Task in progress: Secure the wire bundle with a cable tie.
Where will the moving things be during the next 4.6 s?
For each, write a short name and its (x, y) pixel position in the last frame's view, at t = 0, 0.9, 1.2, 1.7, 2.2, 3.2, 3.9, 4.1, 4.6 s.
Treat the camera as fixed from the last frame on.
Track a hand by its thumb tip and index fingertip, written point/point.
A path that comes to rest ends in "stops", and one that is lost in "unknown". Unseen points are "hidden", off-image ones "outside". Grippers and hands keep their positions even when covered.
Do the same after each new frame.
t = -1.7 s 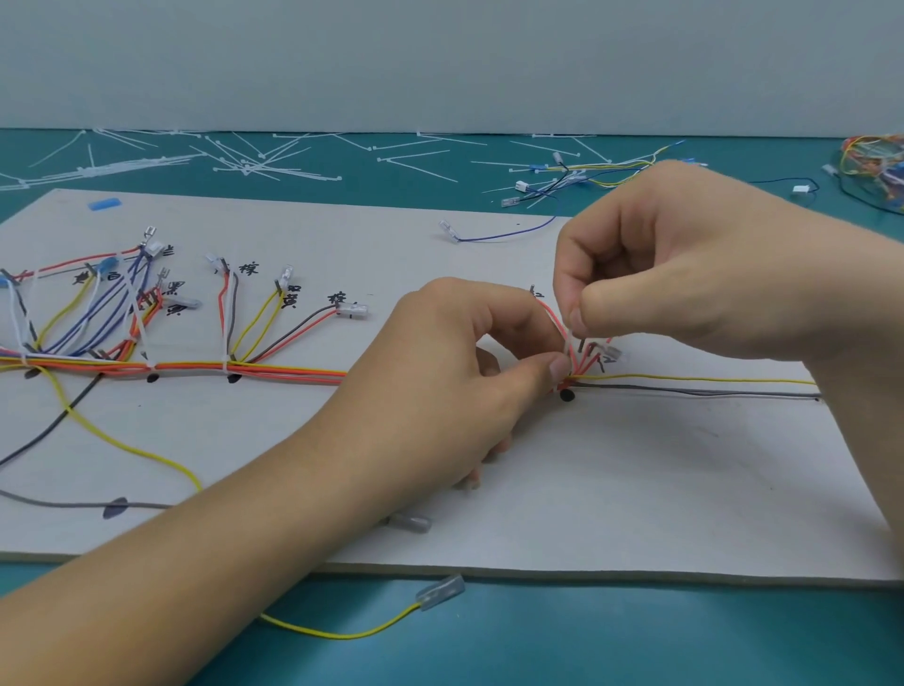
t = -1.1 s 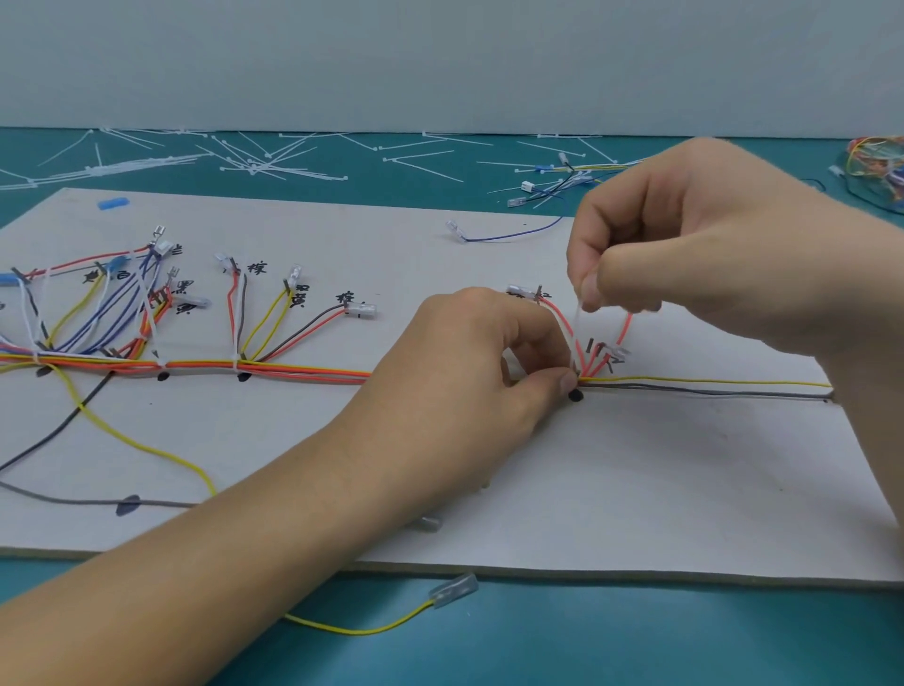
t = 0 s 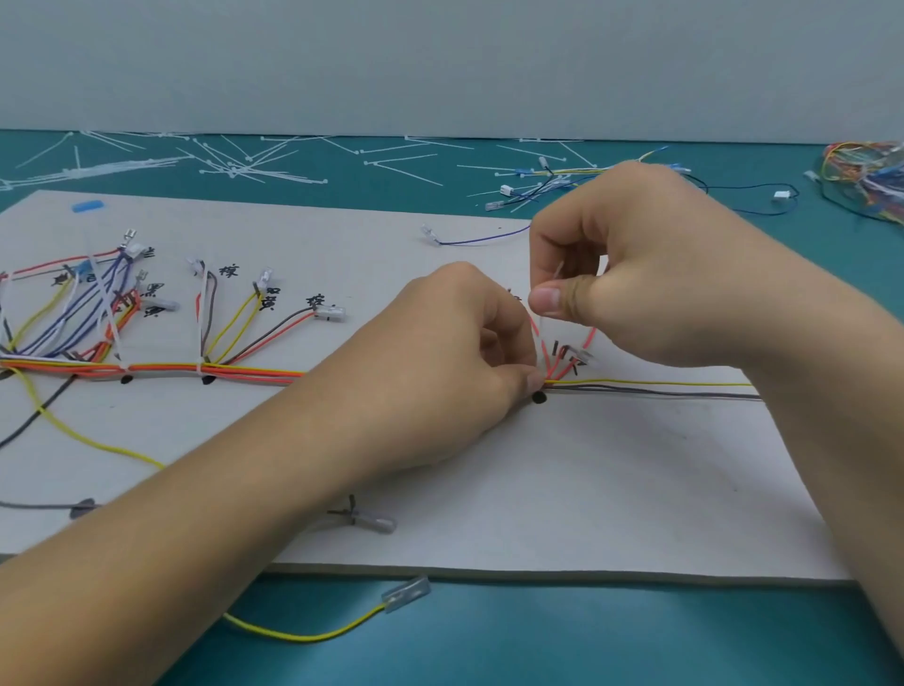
multicolored wire harness: (208, 371) (282, 380) (274, 379) (280, 377) (278, 375) (195, 366) (196, 365) (312, 365) (334, 367)
white cable tie: (544, 339) (526, 354) (526, 354) (526, 354) (526, 354) (526, 354) hidden hidden hidden
left hand: (537, 363)/(524, 384) (436, 315)/(428, 330) (432, 369)/(413, 353) (396, 394)/(415, 328) (382, 373)/(408, 355) (390, 370)/(405, 369) (438, 343)/(466, 312) (357, 316)/(366, 282) (331, 369)/(348, 347)
right hand: (529, 295)/(556, 304) (492, 323)/(473, 295) (495, 318)/(471, 285) (496, 302)/(496, 297) (530, 294)/(507, 297) (600, 294)/(524, 289) (491, 292)/(479, 279) (427, 362)/(462, 351) (463, 347)/(503, 354)

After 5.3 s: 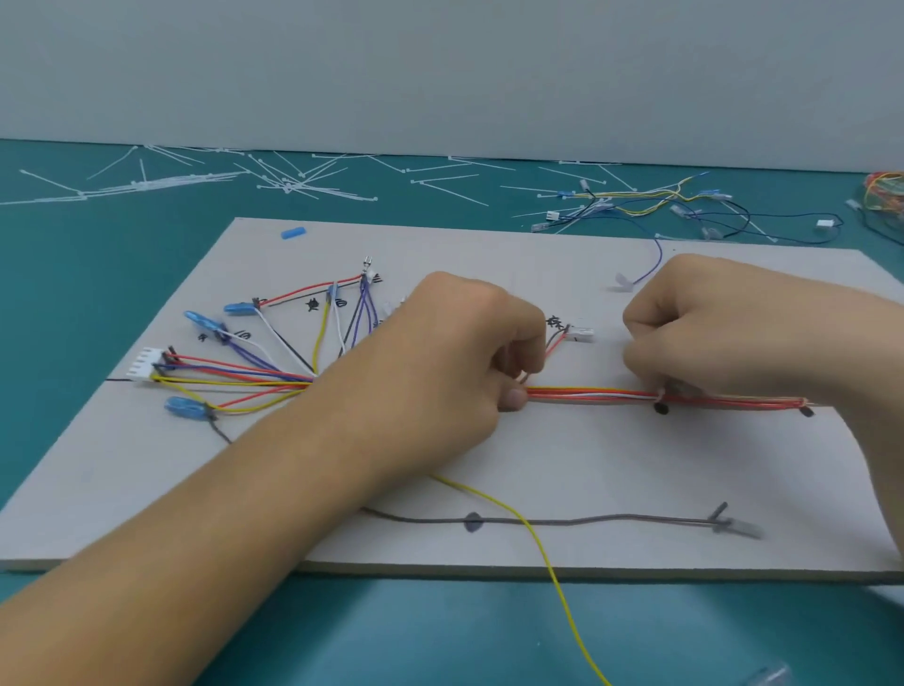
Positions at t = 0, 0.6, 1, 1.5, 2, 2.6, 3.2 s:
multicolored wire harness: (531, 393) (510, 390) (510, 390) (574, 393) (556, 395) (552, 394) (531, 383)
left hand: (504, 381)/(522, 376) (476, 307)/(478, 287) (518, 544)/(544, 497) (558, 517)/(553, 491) (542, 427)/(530, 437) (531, 377)/(529, 384) (507, 482)/(495, 486)
right hand: (645, 363)/(677, 367) (593, 303)/(587, 308) (590, 299)/(585, 309) (592, 302)/(583, 312) (598, 280)/(593, 290) (592, 359)/(590, 364) (690, 484)/(670, 454)

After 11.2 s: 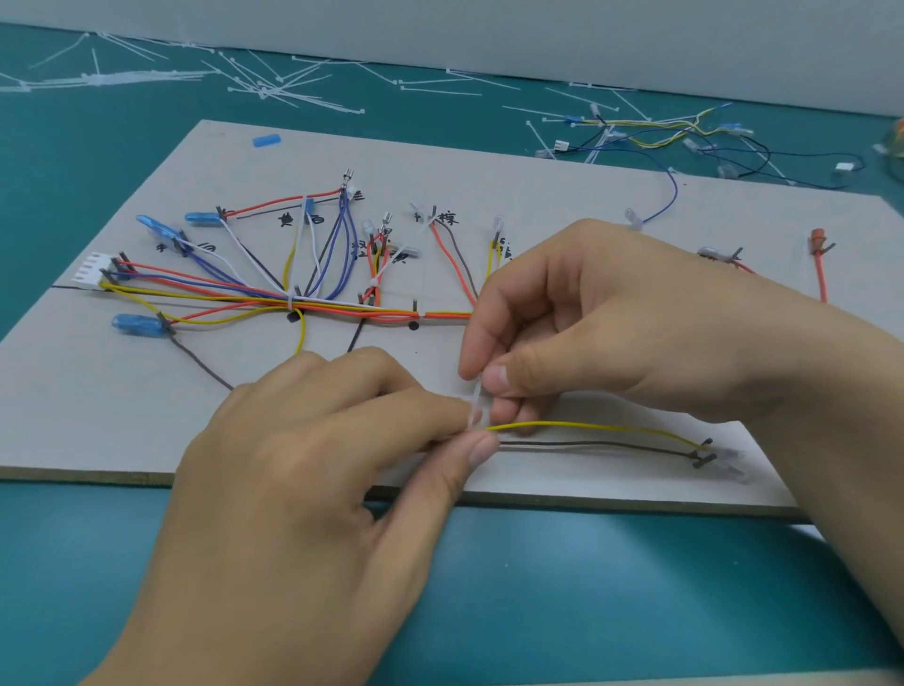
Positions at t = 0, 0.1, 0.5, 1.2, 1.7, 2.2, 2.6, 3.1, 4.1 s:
multicolored wire harness: hidden (455, 317) (452, 316) (447, 319) (447, 320) (441, 318) (442, 320) (448, 320) (483, 323)
white cable tie: (477, 402) (472, 397) (479, 403) (468, 403) (468, 420) (467, 429) (470, 434) (480, 440) (492, 383)
right hand: (497, 384)/(481, 383) (496, 383)/(483, 381) (494, 386)/(482, 382) (486, 400)/(470, 365) (484, 425)/(471, 381) (480, 427)/(459, 386) (488, 443)/(467, 402) (497, 444)/(466, 403) (524, 314)/(532, 253)

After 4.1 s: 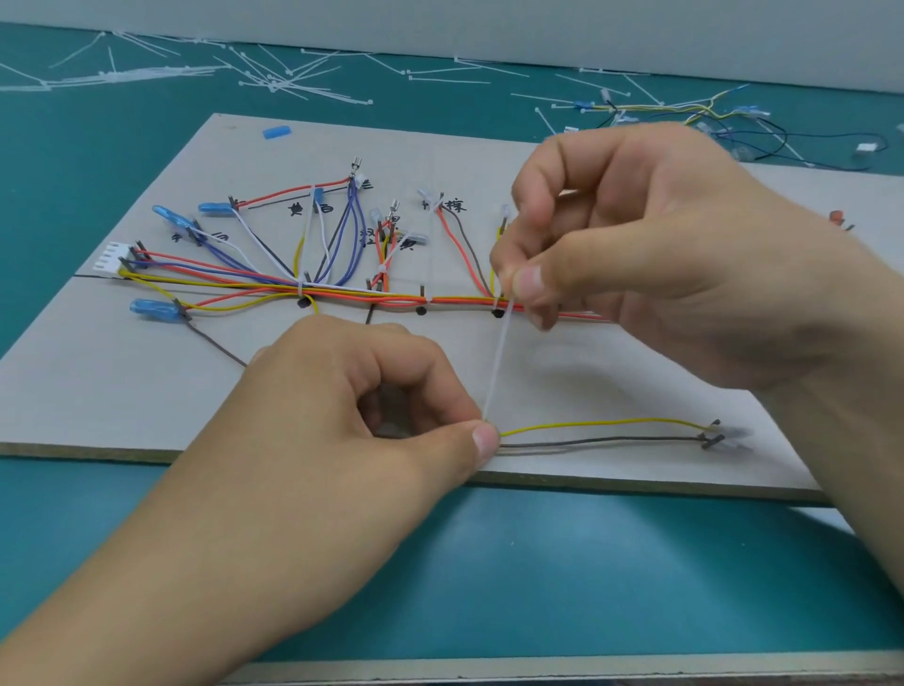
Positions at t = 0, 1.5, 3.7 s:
white cable tie: (497, 362) (459, 393) hidden
left hand: (514, 450)/(501, 427) (460, 414)/(431, 417) unknown
right hand: (529, 296)/(537, 233) (511, 410)/(504, 402) (611, 410)/(583, 386)

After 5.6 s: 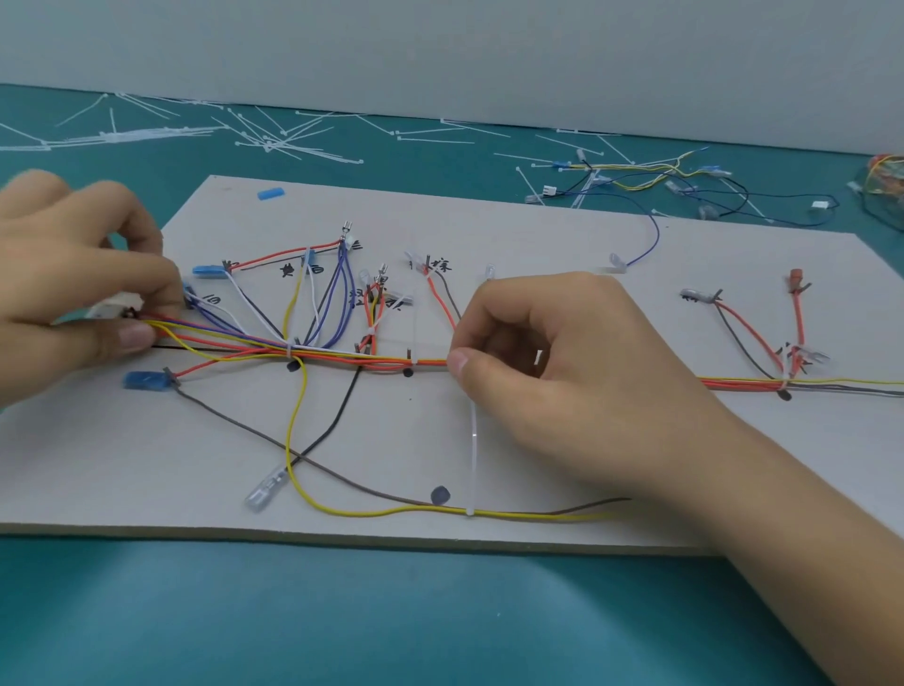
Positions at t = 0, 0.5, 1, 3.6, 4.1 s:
multicolored wire harness: hidden (407, 364) (391, 325) (443, 188) (461, 210)
white cable tie: (473, 455) (473, 455) hidden (511, 350) (537, 363)
right hand: (461, 358)/(469, 376) (371, 360)/(412, 354) (394, 334)/(398, 316) (745, 251)/(754, 275) unknown

